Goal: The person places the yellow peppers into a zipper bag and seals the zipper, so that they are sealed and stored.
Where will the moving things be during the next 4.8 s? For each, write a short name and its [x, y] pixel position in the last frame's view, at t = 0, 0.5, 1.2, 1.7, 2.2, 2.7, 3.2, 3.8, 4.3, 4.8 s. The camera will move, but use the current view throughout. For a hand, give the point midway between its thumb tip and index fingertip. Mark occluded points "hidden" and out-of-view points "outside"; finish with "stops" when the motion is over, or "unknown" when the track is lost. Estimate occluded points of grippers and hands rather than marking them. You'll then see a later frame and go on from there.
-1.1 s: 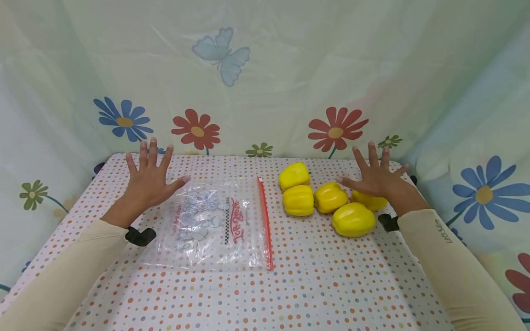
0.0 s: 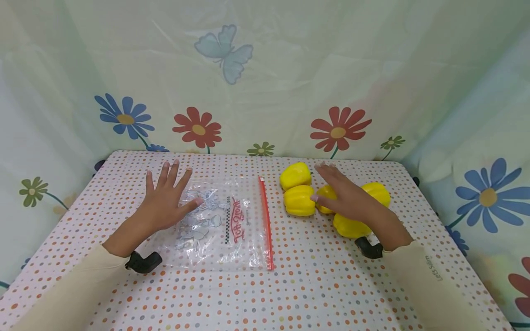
left hand: [206, 186] [219, 201] [232, 218] [234, 229] unknown
right hand: [325, 182] [302, 206] [286, 237] [281, 228] [278, 221] [276, 218] stops

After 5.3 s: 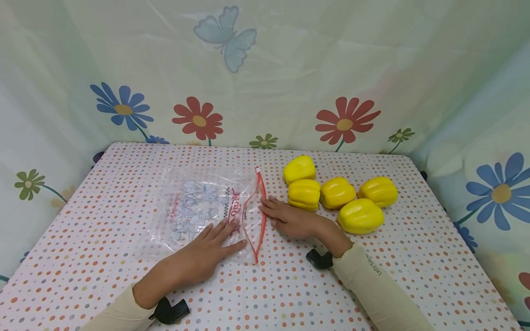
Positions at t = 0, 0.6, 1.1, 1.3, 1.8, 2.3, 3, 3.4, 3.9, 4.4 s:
left hand: [243, 248] [245, 246] [257, 245] [259, 240] [249, 231] [247, 231] [244, 226] stops

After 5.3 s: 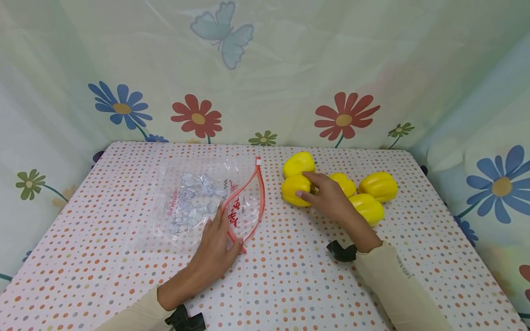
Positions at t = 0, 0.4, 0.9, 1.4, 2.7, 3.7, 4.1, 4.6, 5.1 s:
yellow bell pepper: [296, 190] [297, 190] [295, 186] [282, 188] [258, 194] [251, 196] [251, 196] [246, 195] [241, 193]
right hand: [312, 182] [312, 182] [312, 178] [301, 178] [275, 184] [284, 180] [287, 185] [280, 184] [273, 184]

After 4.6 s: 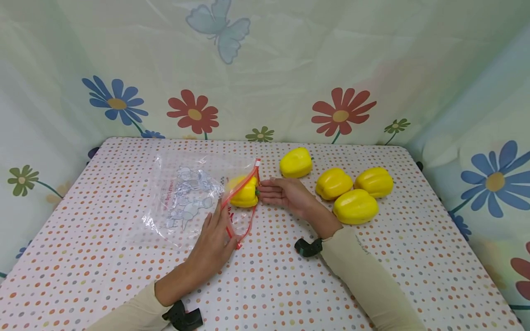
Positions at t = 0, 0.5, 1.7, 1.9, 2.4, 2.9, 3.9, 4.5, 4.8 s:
yellow bell pepper: [243, 191] [237, 190] [228, 192] stops
right hand: [277, 181] [270, 180] [260, 185] [267, 181] [278, 170] [293, 166] [354, 176] [389, 179] [398, 183]

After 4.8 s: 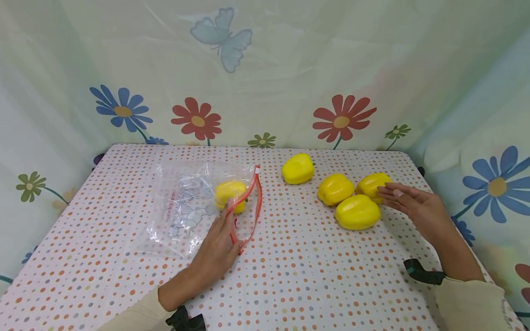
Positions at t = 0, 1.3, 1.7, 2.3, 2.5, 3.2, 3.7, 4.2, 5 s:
yellow bell pepper: [358, 212] [353, 216] [351, 220] [334, 209] [329, 204] [300, 197] [285, 198] [271, 199] [256, 197]
right hand: [399, 188] [376, 204] [374, 208] [359, 198] [353, 195] [325, 189] [308, 189] [294, 190] [280, 188]

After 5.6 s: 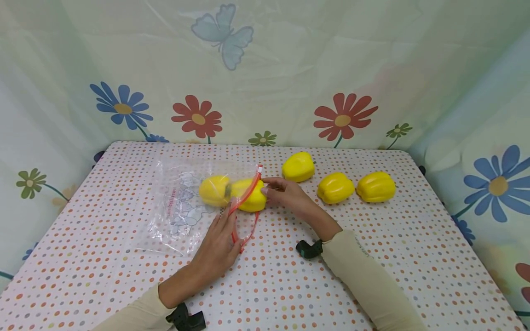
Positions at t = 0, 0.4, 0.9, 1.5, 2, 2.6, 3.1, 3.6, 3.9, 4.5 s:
yellow bell pepper: [248, 195] [246, 195] [246, 197] [238, 196] [232, 195] stops
right hand: [274, 185] [282, 183] [283, 186] [274, 187] [267, 187] [264, 187] [277, 182] [301, 175] [319, 170] [362, 163]

